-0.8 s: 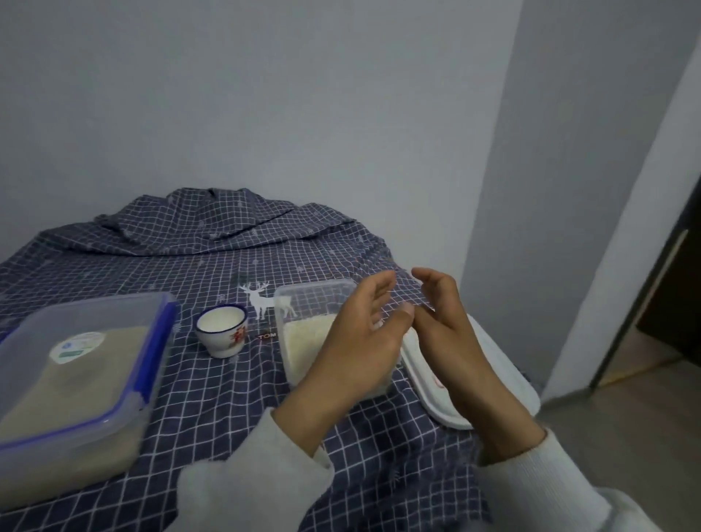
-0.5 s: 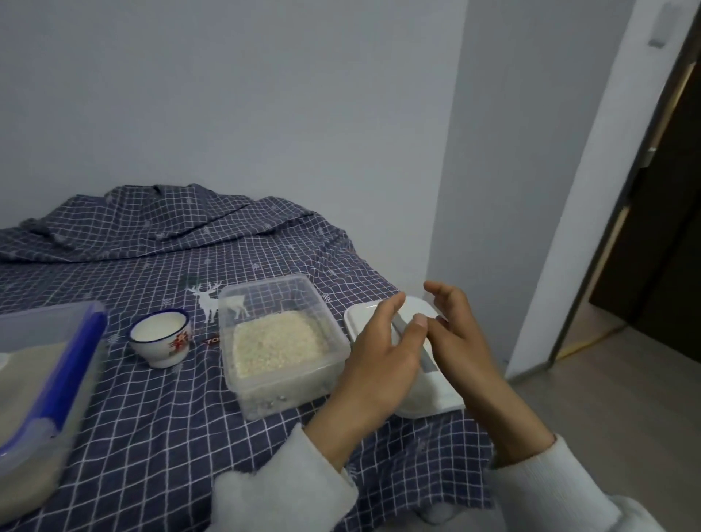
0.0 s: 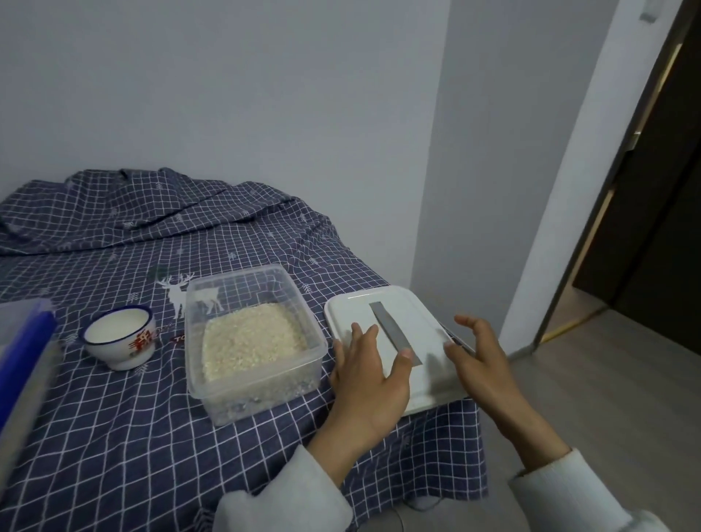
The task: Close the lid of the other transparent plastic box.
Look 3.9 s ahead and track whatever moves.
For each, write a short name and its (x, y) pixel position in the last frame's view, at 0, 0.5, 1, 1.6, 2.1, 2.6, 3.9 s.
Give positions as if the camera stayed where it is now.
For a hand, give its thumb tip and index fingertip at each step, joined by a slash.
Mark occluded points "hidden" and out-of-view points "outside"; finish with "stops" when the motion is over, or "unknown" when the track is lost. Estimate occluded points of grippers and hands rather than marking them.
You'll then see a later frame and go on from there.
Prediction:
white plastic lid with gray handle: (396, 346) (397, 342) (409, 332) (352, 282) (208, 295) (195, 325) (192, 332)
left hand: (405, 346)/(377, 317) (407, 348)/(378, 319) (420, 343)/(394, 309) (372, 291)/(344, 246) (242, 296)/(222, 258) (226, 319)/(210, 288) (215, 347)/(205, 307)
right hand: (446, 342)/(452, 316) (445, 355)/(447, 336) (457, 346)/(455, 324) (426, 291)/(431, 267) (316, 295)/(323, 268) (295, 314)/(301, 287) (299, 326)/(301, 302)

